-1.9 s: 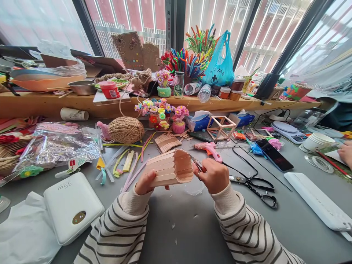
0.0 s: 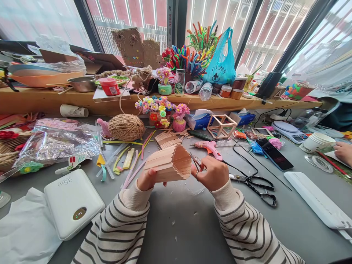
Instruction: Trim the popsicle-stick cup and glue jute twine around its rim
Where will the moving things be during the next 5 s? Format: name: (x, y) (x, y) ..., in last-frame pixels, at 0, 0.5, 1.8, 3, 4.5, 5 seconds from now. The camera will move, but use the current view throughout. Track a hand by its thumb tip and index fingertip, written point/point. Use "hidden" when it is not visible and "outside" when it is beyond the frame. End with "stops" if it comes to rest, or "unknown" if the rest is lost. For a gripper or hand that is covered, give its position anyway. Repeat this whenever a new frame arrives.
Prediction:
popsicle-stick cup: (168, 164) (168, 164) (165, 162) (132, 149) stops
small silver scissors: (197, 164) (197, 164) (202, 157) (191, 158) (178, 153) (168, 163)
left hand: (157, 168)/(167, 151) (156, 170)/(165, 151) (155, 165)/(166, 149) (114, 153)/(140, 145) stops
right hand: (194, 162)/(203, 171) (195, 162)/(204, 169) (195, 159)/(206, 169) (179, 167)/(194, 169) (173, 162)/(180, 164) (180, 164)/(180, 159)

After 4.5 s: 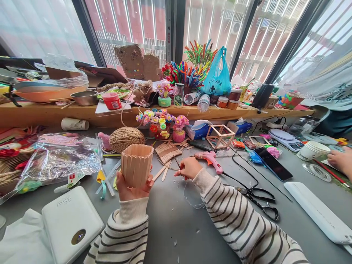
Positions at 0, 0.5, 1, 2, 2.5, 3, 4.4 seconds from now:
popsicle-stick cup: (137, 165) (136, 166) (138, 165) (142, 164) (150, 167) (155, 168) (166, 177)
small silver scissors: (179, 166) (170, 177) (170, 177) (170, 177) (169, 178) (184, 172) (192, 178)
clear plastic cup rim: (195, 194) (196, 193) (204, 193) (200, 159) (199, 176) hidden hidden
left hand: (119, 171)/(143, 160) (118, 171)/(142, 159) (120, 171)/(143, 159) (126, 170)/(143, 159) (138, 170)/(147, 161) (147, 175)/(151, 156) (163, 192)/(155, 161)
right hand: (175, 175)/(181, 177) (182, 177)/(182, 171) (202, 178)/(201, 180) (201, 156)/(200, 159) (174, 178)/(174, 175) (186, 177)/(187, 180) (190, 185)/(199, 190)

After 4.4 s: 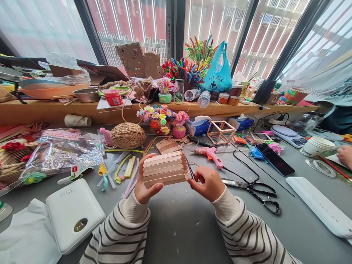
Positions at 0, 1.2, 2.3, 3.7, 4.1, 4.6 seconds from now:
popsicle-stick cup: (166, 169) (163, 166) (163, 168) (152, 157) (165, 165) (171, 171)
left hand: (162, 183)/(155, 154) (154, 177)/(152, 153) (146, 173)/(152, 155) (140, 160)/(154, 151) (151, 159)/(167, 158) (165, 166)/(170, 164)
right hand: (189, 178)/(198, 183) (189, 176)/(198, 184) (189, 179)/(198, 187) (191, 173)/(199, 182) (190, 176)/(199, 182) (186, 178)/(188, 182)

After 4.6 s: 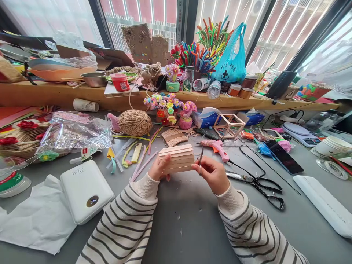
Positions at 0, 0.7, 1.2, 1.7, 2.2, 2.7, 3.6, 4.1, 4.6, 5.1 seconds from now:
popsicle-stick cup: (177, 159) (182, 158) (185, 159) (169, 154) stops
small silver scissors: (201, 158) (209, 154) (212, 150) (199, 168) (193, 176) (193, 176) (192, 173) (192, 173) (192, 172) (193, 174)
left hand: (171, 154)/(176, 153) (178, 163)/(172, 146) (182, 171)/(171, 143) (162, 154)/(163, 144) (159, 150)/(171, 152) (161, 150)/(172, 154) (161, 150)/(175, 161) (161, 150)/(170, 155) (161, 150)/(169, 154) (161, 152)/(166, 153)
right hand: (192, 167)/(194, 171) (200, 160)/(199, 164) (202, 155)/(200, 160) (190, 178)/(199, 180) (186, 192)/(196, 186) (185, 194)/(196, 186) (185, 183)/(202, 186) (185, 183)/(201, 187) (186, 179)/(202, 187) (186, 185)/(199, 189)

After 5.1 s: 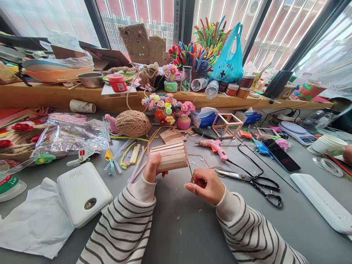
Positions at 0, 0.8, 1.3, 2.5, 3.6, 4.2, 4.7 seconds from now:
small silver scissors: (192, 175) (192, 175) (193, 176) (195, 174) (195, 174) (195, 173) (204, 159)
left hand: (160, 153)/(165, 154) (158, 153)/(162, 152) (160, 155)/(163, 151) (163, 158)/(161, 148) (164, 155)/(162, 148) (167, 157)/(163, 148) (172, 161)/(161, 147)
right hand: (185, 186)/(198, 189) (185, 183)/(202, 190) (187, 186)/(201, 189) (188, 185)/(200, 188) (187, 181)/(201, 186) (188, 175)/(201, 187) (197, 162)/(196, 173)

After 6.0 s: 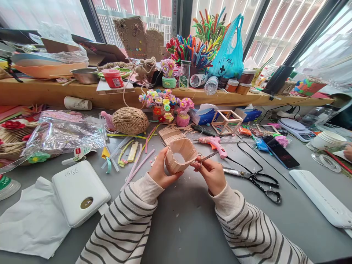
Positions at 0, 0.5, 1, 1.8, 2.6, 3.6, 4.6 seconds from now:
popsicle-stick cup: (181, 155) (182, 157) (184, 161) (184, 160) (184, 160) (175, 151) (175, 150)
small silver scissors: (207, 158) (214, 152) (208, 152) (208, 154) (209, 154) (205, 155) (197, 160)
left hand: (181, 172)/(174, 148) (177, 168)/(175, 147) (175, 170)/(180, 150) (175, 170)/(179, 150) (175, 170)/(179, 149) (177, 165)/(164, 144) (170, 161)/(165, 145)
right hand: (193, 164)/(189, 158) (200, 157)/(198, 154) (200, 157)/(201, 157) (203, 156)/(204, 158) (203, 156)/(204, 158) (201, 156)/(205, 159) (189, 168)/(199, 173)

